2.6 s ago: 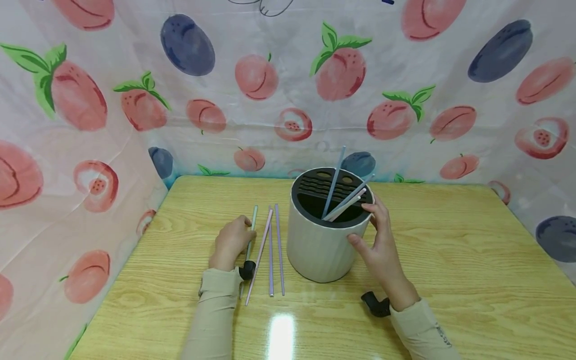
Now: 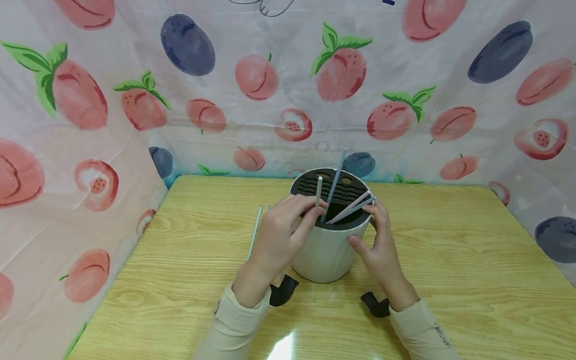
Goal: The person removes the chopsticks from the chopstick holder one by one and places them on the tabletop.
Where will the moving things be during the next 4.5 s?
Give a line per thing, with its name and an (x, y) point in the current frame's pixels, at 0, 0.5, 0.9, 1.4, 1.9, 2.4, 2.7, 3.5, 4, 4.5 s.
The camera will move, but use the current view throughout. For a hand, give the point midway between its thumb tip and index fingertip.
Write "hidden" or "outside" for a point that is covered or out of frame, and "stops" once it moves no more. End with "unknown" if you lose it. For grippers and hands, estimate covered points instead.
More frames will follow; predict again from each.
pale green chopstick: (319, 196) (303, 196) (305, 196) (312, 197) (316, 201) (290, 196) (247, 185) (239, 188) (245, 237) (250, 243)
left hand: (325, 210) (316, 202) (317, 203) (323, 206) (325, 210) (301, 199) (263, 187) (246, 181) (249, 213) (257, 219)

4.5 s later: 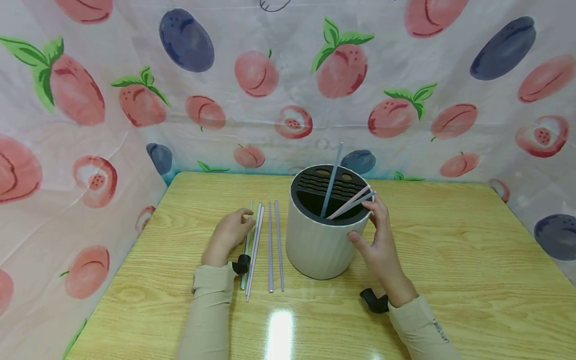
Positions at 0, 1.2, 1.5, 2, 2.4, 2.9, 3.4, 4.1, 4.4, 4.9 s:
blue chopstick: (332, 180) (332, 180) (351, 177) (353, 188) (308, 186) (287, 186) (236, 185) (236, 169) (245, 178) (259, 199)
left hand: (257, 216) (320, 194) (336, 200) (345, 215) (321, 207) (292, 197) (248, 192) (241, 167) (255, 166) (271, 180)

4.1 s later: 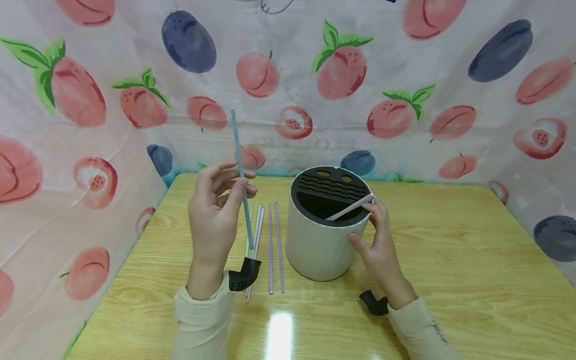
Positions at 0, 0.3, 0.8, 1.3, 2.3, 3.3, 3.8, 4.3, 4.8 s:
blue chopstick: (242, 180) (250, 188) (262, 205) (268, 214) (267, 240) (259, 247) (266, 281) (266, 281) hidden
left hand: (244, 173) (257, 171) (272, 184) (278, 193) (278, 220) (269, 227) (277, 215) (288, 200) (292, 192)

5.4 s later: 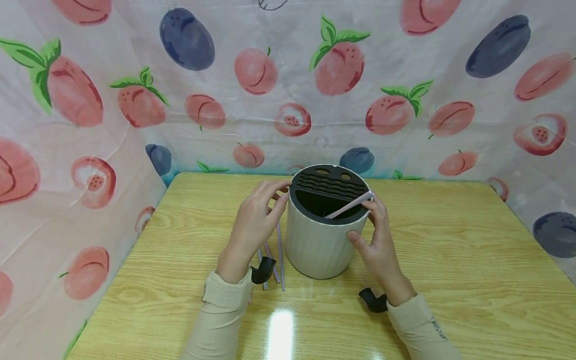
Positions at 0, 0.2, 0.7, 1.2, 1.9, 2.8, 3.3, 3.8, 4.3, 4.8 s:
pink chopstick: (348, 206) (348, 206) (348, 206) (348, 206) (348, 206) (321, 192) (293, 190) (240, 179) (223, 176) (232, 175)
left hand: (292, 190) (292, 190) (292, 189) (292, 188) (327, 202) (326, 207) (308, 199) (257, 179) (234, 173) (242, 173)

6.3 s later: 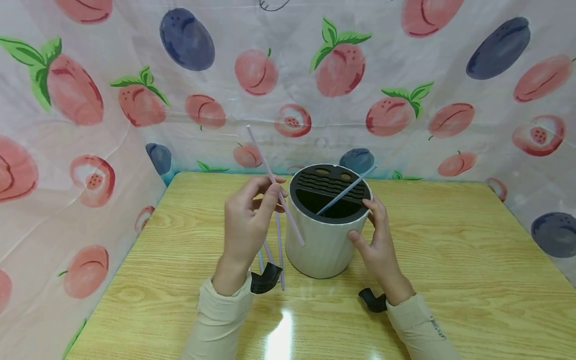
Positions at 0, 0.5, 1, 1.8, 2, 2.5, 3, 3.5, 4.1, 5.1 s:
pink chopstick: (275, 185) (280, 183) (264, 174) (232, 189) (239, 196) (251, 232) stops
left hand: (283, 186) (286, 186) (269, 180) (246, 178) (250, 186) (256, 210) (263, 209) (290, 188) (340, 210) (343, 211)

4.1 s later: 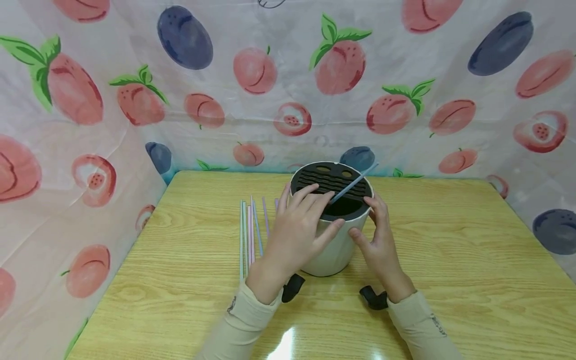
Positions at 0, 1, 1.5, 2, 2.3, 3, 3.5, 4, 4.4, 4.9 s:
blue chopstick: (348, 188) (349, 188) (350, 206) (326, 191) (298, 186) (239, 181) (262, 198) (270, 206) (273, 213) (276, 234)
left hand: (340, 209) (343, 210) (346, 218) (327, 205) (312, 196) (262, 188) (270, 195) (279, 204) (281, 210) (278, 232)

